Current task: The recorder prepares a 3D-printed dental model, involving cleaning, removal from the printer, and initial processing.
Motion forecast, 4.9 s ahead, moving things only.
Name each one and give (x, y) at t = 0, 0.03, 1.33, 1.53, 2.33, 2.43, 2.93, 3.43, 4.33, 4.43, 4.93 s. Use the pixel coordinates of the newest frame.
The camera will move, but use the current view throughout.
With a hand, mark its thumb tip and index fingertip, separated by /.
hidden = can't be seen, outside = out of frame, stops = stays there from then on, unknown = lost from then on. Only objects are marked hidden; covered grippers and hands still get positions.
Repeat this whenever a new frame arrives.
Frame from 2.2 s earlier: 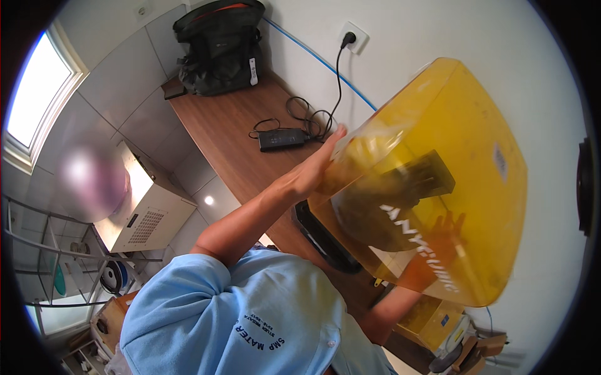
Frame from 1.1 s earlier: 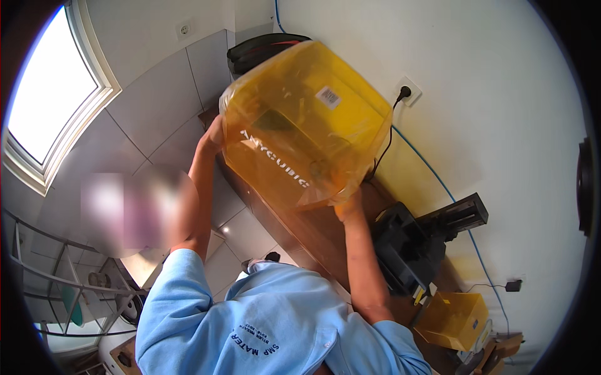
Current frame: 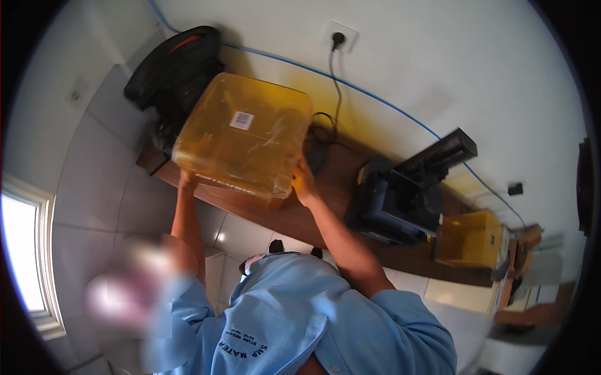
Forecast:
black plastic scraper: hidden hidden (427, 229) (427, 229) (425, 231) (430, 232) (443, 235) (390, 211) (397, 216) (401, 219) (423, 230)
left hand: (195, 161)/(198, 149) (194, 160)/(198, 149) (313, 241)/(303, 228) (312, 246)/(298, 230) (317, 250)/(304, 235) (320, 250)/(307, 234) (330, 249)/(310, 232) (332, 254)/(316, 233) stops
right hand: (297, 161)/(300, 147) (297, 160)/(300, 147) (417, 236)/(423, 235) (414, 235)/(420, 233) (418, 239)/(424, 238) (423, 239)/(427, 238) (446, 243)/(446, 228) (408, 228)/(394, 214) (415, 232)/(401, 217) (419, 235)/(406, 221) (438, 244)/(426, 231)

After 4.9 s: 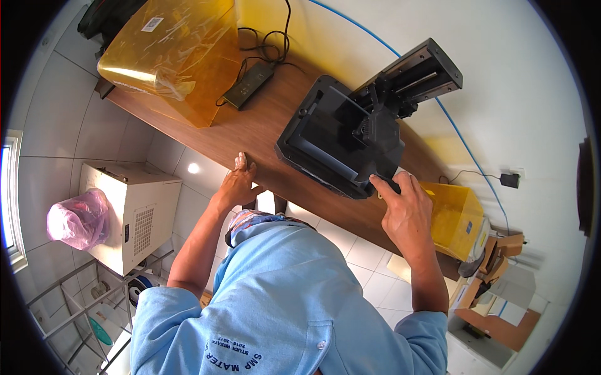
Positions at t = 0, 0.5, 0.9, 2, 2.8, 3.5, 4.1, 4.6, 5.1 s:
black plastic scraper: (375, 176) (391, 189) (394, 191) (398, 189) (318, 133) (387, 187) (404, 170) (383, 121) (383, 125)
right hand: (393, 201)/(377, 178) (407, 213)/(393, 190) (409, 217)/(396, 195) (413, 218)/(401, 193) (334, 159)/(323, 136) (399, 208)/(388, 186) (416, 193)/(410, 178) (389, 133)/(381, 125) (390, 139)/(383, 133)

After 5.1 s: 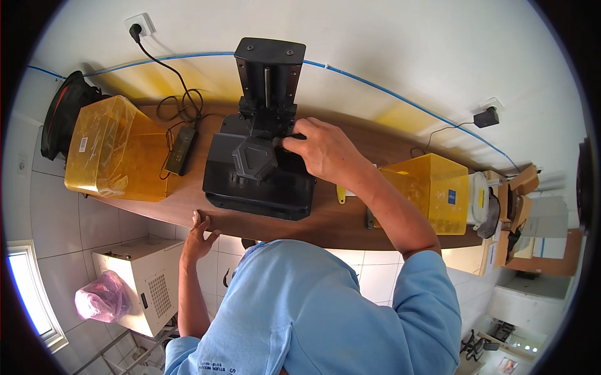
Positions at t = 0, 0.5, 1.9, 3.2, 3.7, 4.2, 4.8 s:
black plastic scraper: (286, 140) (322, 148) (330, 152) (331, 157) (337, 160) (292, 145) (331, 162)
right hand: (302, 150)/(291, 147) (348, 157)/(329, 151) (355, 163)/(337, 156) (357, 166)/(337, 159) (362, 166)/(344, 161) (314, 152)/(296, 148) (358, 173)/(338, 165)

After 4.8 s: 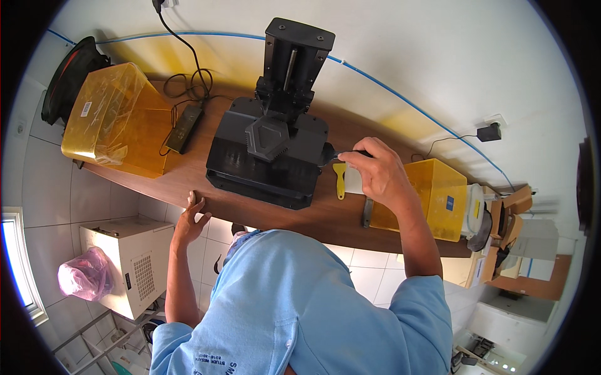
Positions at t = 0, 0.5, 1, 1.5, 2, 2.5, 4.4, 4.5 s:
black plastic scraper: (338, 155) (352, 174) (214, 164) (219, 116) (232, 124) (235, 129) (222, 129) (220, 129)
left hand: (209, 216)/(203, 199) (259, 235)/(260, 217) (226, 187)/(231, 191) (208, 120)/(207, 110) (222, 141)/(227, 122) (234, 144)/(243, 133) (200, 142)/(218, 127) (196, 141)/(213, 127)
right hand: (363, 168)/(345, 157) (362, 206)/(358, 188) (261, 236)/(271, 214) (325, 239)/(326, 232) (333, 242)/(338, 236) (333, 235)/(336, 231) (340, 233)/(346, 230) (340, 234)/(346, 230)

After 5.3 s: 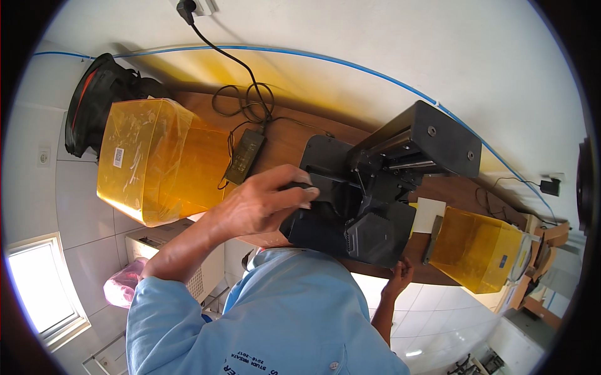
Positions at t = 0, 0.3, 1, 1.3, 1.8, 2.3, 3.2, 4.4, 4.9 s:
black plastic scraper: (312, 189) (339, 190) (283, 182) (338, 197) (284, 193) (284, 193) (279, 202) (307, 244) (312, 264)
left hand: (301, 204)/(313, 192) (322, 204)/(338, 195) (263, 193)/(273, 184) (316, 215)/(339, 204) (257, 202)/(272, 194) (262, 203)/(271, 195) (263, 212)/(267, 204) (311, 258)/(309, 251) (316, 267)/(310, 263)
right hand: (399, 261)/(405, 257) (399, 261)/(404, 257) (399, 260)/(404, 256) (399, 260)/(404, 257) (401, 260)/(406, 256) (401, 260)/(406, 255) (401, 258)/(406, 253) (394, 257)/(397, 249) (381, 268)/(380, 257)

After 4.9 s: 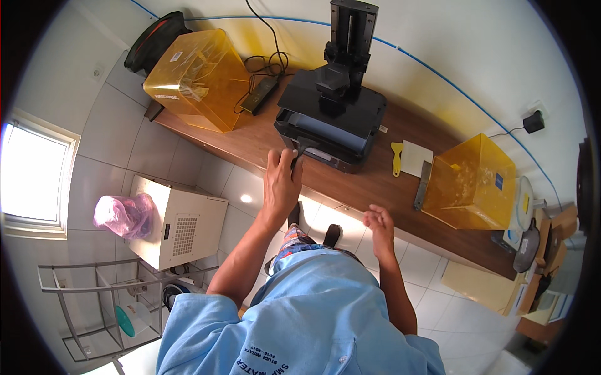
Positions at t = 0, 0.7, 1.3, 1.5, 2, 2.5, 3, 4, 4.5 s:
black plastic scraper: (297, 156) (331, 124) (298, 104) (321, 113) (386, 160) (354, 178) (355, 165) (303, 140) (303, 151)
left hand: (300, 161)/(295, 155) (306, 196)/(301, 171) (264, 178)/(267, 166) (275, 175)/(279, 165) (295, 182)/(299, 174) (276, 182)/(281, 172) (264, 170)/(273, 163) (244, 164)/(252, 160) (231, 167)/(239, 161)
right hand: (371, 213)/(370, 205) (340, 140)/(337, 115) (309, 115)/(306, 110) (335, 126)/(322, 115) (400, 171)/(389, 159) (350, 190)/(357, 174) (346, 166)/(364, 159) (287, 148)/(309, 137) (290, 167)/(305, 144)

